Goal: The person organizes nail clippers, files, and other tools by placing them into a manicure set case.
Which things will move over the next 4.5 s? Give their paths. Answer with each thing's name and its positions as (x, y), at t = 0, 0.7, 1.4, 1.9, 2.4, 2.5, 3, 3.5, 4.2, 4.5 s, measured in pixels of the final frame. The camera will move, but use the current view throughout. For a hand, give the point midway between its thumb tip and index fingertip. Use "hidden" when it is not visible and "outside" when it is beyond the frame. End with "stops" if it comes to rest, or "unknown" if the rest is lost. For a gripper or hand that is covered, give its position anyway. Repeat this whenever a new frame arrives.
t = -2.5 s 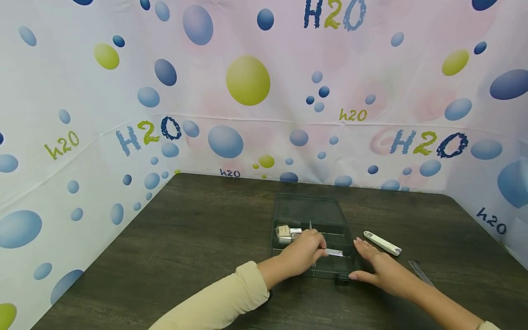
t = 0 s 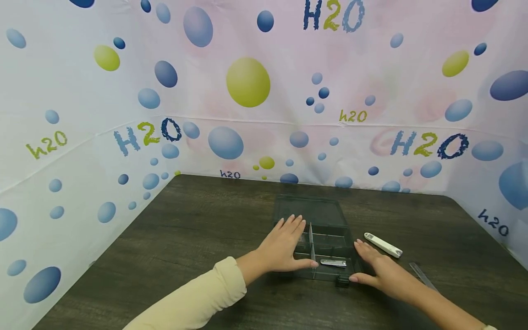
left hand: (311, 242) (286, 245) (284, 248) unknown

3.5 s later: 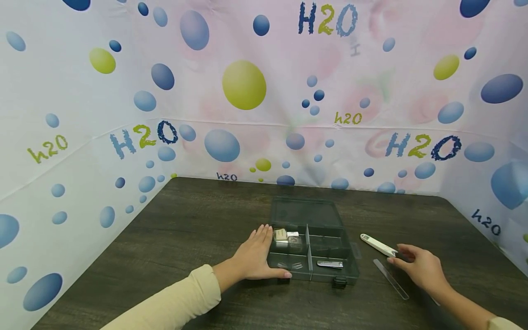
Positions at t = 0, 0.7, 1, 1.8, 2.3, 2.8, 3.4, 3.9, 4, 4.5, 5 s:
large white nail clipper: (380, 246) (379, 245) (378, 245) (377, 236) (361, 237) (341, 254) (335, 265) stops
right hand: (394, 254) (392, 254) (392, 255) (391, 243) (377, 243) (356, 257) (346, 265) (342, 272) (343, 273) (344, 273) (349, 246)

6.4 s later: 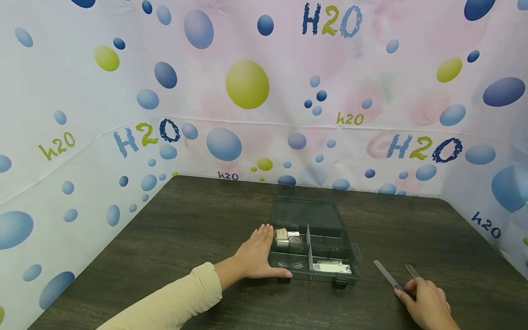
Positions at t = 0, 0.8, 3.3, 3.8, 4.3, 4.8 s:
clear glass nail file: (391, 279) (391, 272) (326, 240) stops
right hand: (400, 294) (405, 286) (335, 246) (334, 245) (341, 235) (360, 238)

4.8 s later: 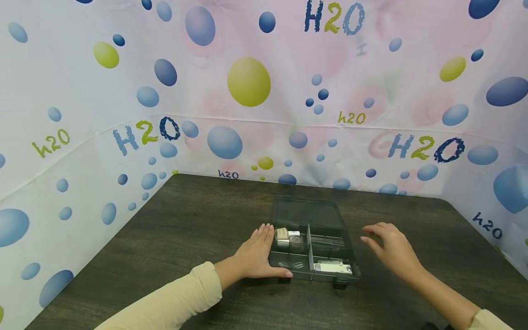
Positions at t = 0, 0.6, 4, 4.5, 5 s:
clear glass nail file: hidden hidden (405, 266) (383, 246) (359, 239)
right hand: (362, 238) (390, 254) (423, 279) (401, 255) (375, 248)

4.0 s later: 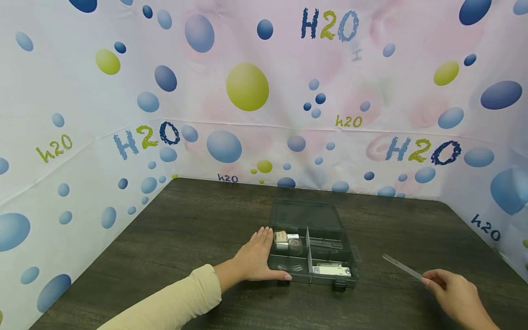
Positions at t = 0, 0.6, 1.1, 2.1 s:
clear glass nail file: (404, 268) (381, 248) (357, 241) (329, 241)
right hand: (422, 281) (399, 257) (374, 250) (341, 242)

